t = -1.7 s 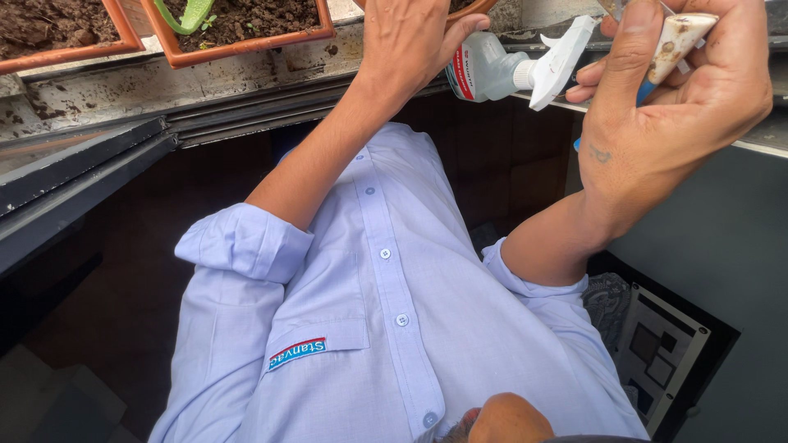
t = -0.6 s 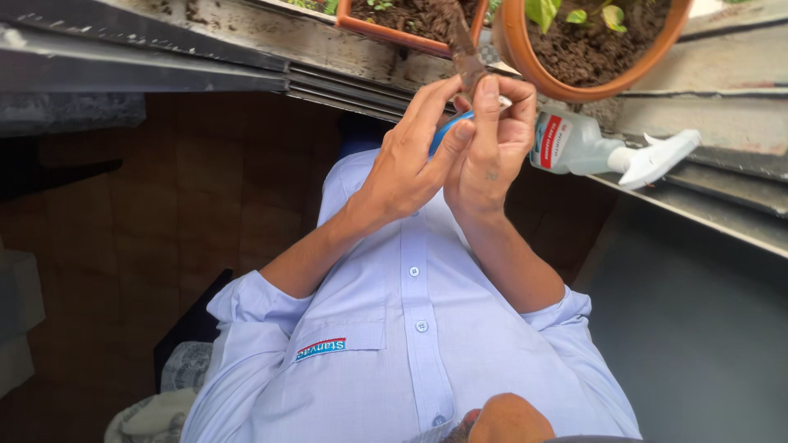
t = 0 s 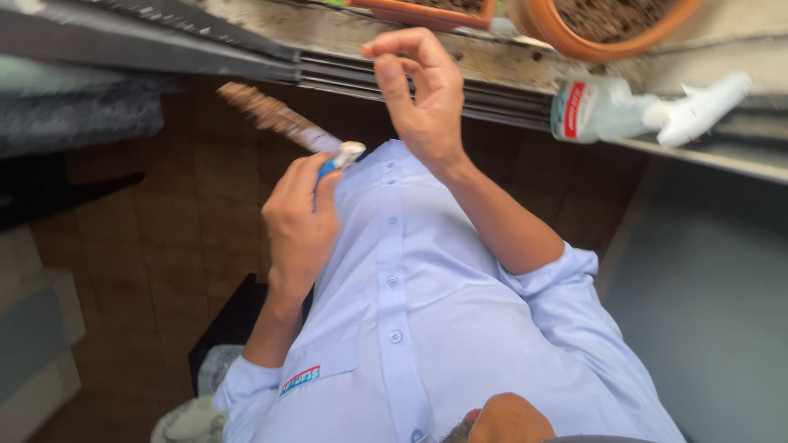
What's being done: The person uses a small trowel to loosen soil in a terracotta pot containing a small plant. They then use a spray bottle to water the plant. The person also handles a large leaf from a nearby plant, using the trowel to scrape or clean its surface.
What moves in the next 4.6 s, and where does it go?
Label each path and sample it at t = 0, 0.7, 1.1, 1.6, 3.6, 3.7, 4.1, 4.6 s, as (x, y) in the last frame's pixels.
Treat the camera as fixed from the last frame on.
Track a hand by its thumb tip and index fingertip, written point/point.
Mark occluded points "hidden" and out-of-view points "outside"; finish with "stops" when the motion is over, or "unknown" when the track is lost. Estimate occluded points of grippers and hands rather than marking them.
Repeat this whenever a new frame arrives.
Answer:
small blue-handled trowel: (314, 141) (323, 196) (276, 193) (271, 172) (266, 227) (254, 231) (207, 216) (154, 223)
spray bottle with white trigger: (634, 113) (614, 32) outside outside (301, 167) (296, 168) (266, 154) (235, 161)
frosted sliding window pane: (172, 27) (172, 27) (172, 27) hidden outside outside outside outside
left hand: (335, 170)/(331, 158) (332, 190)/(319, 178) (298, 183)/(305, 172) (310, 171)/(305, 164) (329, 172)/(296, 210) (317, 175)/(284, 210) (275, 164)/(235, 192) (227, 172)/(189, 201)
right hand: (380, 64)/(378, 50) (694, 2)/(704, 31) outside outside outside outside outside outside

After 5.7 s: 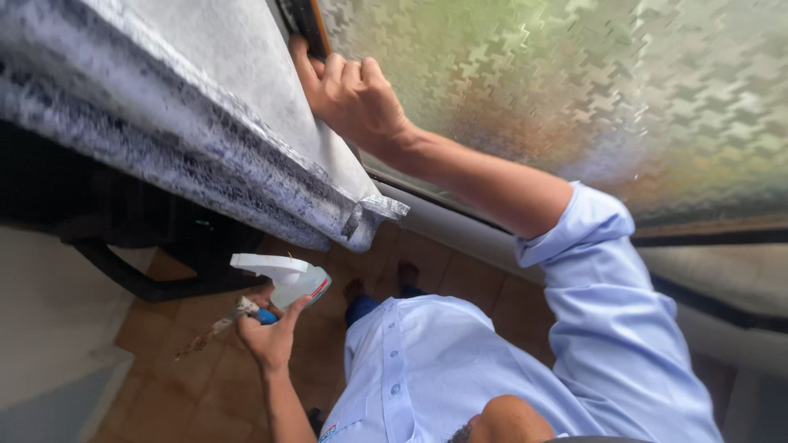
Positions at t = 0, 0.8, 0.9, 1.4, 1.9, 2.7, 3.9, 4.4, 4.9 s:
small blue-handled trowel: (236, 315) (288, 293) (318, 289) (409, 318) (413, 329) (463, 288) (360, 186) (361, 177) (452, 188)
spray bottle with white trigger: (291, 278) (349, 296) (380, 305) (458, 352) (468, 346) (515, 336) (391, 122) (372, 131) (397, 134)
frosted sliding window pane: (566, 105) (719, 208) (661, 224) (671, 250) (684, 224) stops
grey-white patterned curtain: (172, 117) (172, 117) (172, 117) (172, 117) (172, 117) (172, 117) (196, 320) (222, 296) (353, 165)
left hand: (304, 298)/(275, 302) (343, 309)/(314, 298) (369, 316)/(344, 299) (447, 355)/(440, 328) (441, 343)/(444, 318) (465, 335)/(470, 304) (363, 196)/(361, 200) (363, 187)/(372, 175) (438, 198)/(447, 193)
right hand: (318, 60)/(307, 35) (610, 188)/(651, 171) (677, 204)/(726, 191) (742, 237)/outside (637, 291)/(689, 269) (494, 359)/(509, 306) (371, 151)/(373, 102) (364, 159)/(365, 109) (492, 184)/(479, 159)

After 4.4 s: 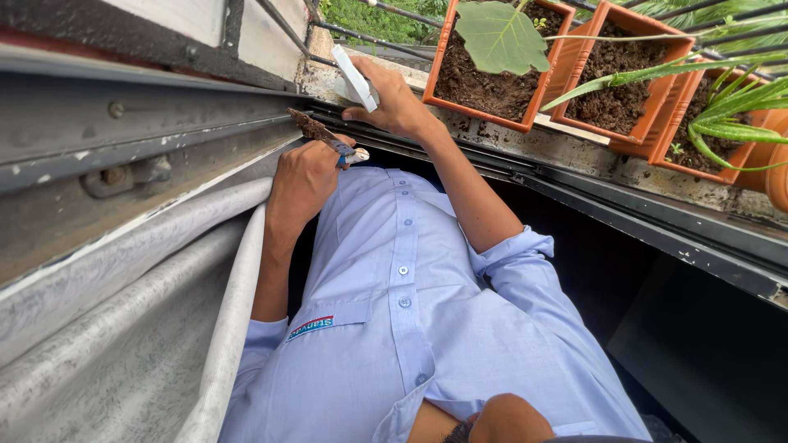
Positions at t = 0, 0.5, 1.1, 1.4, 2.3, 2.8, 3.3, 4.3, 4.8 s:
small blue-handled trowel: (335, 144) (441, 160) (558, 121) (569, 100) (583, 106) (604, 128) (605, 142) (607, 170) (578, 124)
spray bottle with white trigger: (353, 81) (392, 83) stops
grey-white patterned curtain: (142, 326) (261, 185) stops
left hand: (338, 156)/(348, 143) (425, 171)/(435, 166) (486, 142)/(484, 115) (486, 110)/(485, 76) (466, 97)/(482, 44) (463, 69)/(469, 47) (466, 66)/(479, 48) (460, 67)/(476, 53) (464, 70)/(468, 54)
right hand: (342, 117)/(343, 54) (485, 165)/(473, 132) (559, 124)/(553, 123) (567, 101)/(569, 91) (591, 111)/(594, 108) (548, 94)/(546, 91) (499, 86)/(498, 84) (541, 118)/(542, 123) (524, 70)/(522, 76)

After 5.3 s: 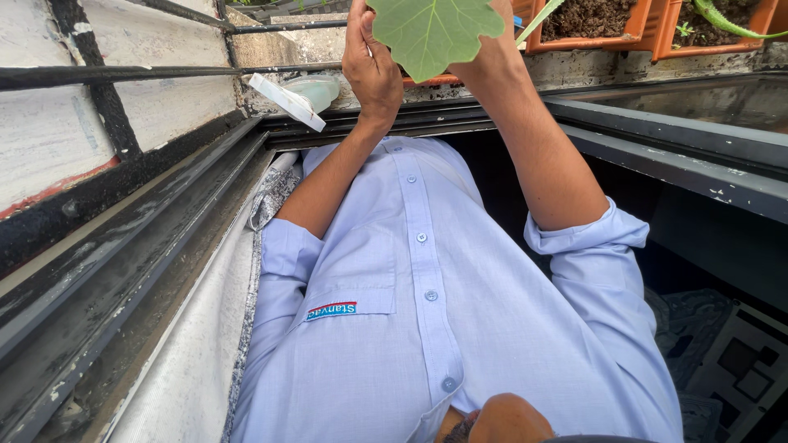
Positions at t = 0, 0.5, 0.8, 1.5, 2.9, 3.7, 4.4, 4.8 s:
small blue-handled trowel: (516, 22) (547, 62) (566, 70) (560, 54) (587, 49) (627, 46) (507, 61) (503, 62)
left hand: (369, 21)/outside (372, 25)/outside (372, 23)/outside (368, 28)/outside (382, 44)/(384, 13) (385, 44)/(374, 3) (461, 71)/(467, 53) (456, 75)/(462, 64)
right hand: (425, 6)/(426, 10) (481, 44)/(481, 60) (487, 29)/(485, 46) (488, 49)/(484, 61) (505, 38)/(500, 43) (536, 40)/(521, 35) (508, 63)/(511, 52) (503, 64)/(502, 52)

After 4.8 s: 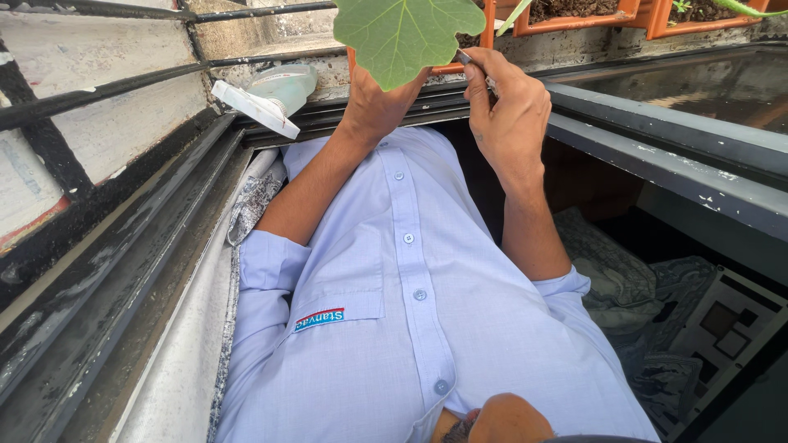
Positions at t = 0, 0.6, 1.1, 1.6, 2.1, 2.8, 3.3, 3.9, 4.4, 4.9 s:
small blue-handled trowel: (468, 60) (467, 66) (493, 51) (504, 30) (532, 103) (498, 97) (491, 112) (498, 97) (515, 84) (481, 87)
left hand: (426, 71)/(431, 60) (417, 72)/(425, 59) (414, 70)/(408, 59) (401, 54)/(394, 36) (406, 57)/(396, 32) (410, 56)/(393, 24) (404, 52)/(386, 19) (417, 63)/(380, 13) (399, 49)/(378, 14) (396, 43)/(380, 12)
right hand: (468, 63)/(467, 50) (467, 69)/(465, 55) (494, 51)/(492, 45) (447, 33)/(452, 29) (456, 47)/(455, 38) (432, 36)/(434, 36) (430, 55)/(433, 62) (430, 40)/(429, 40) (447, 42)/(441, 38) (416, 42)/(416, 45)

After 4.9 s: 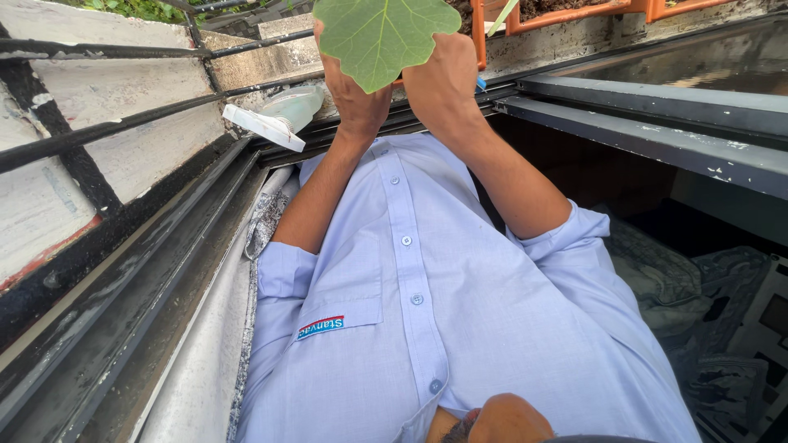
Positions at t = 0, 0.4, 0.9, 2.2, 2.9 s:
small blue-handled trowel: (480, 84) (463, 82) (482, 21) (575, 38) (492, 53)
left hand: (392, 51)/(372, 24) (397, 54)/(370, 23) (392, 51)/(373, 17) (401, 56)/(380, 23) (401, 67)/(379, 45)
right hand: (411, 48)/(411, 51) (400, 45)/(400, 46) (485, 24)/(488, 16) outside (497, 55)/(498, 49)

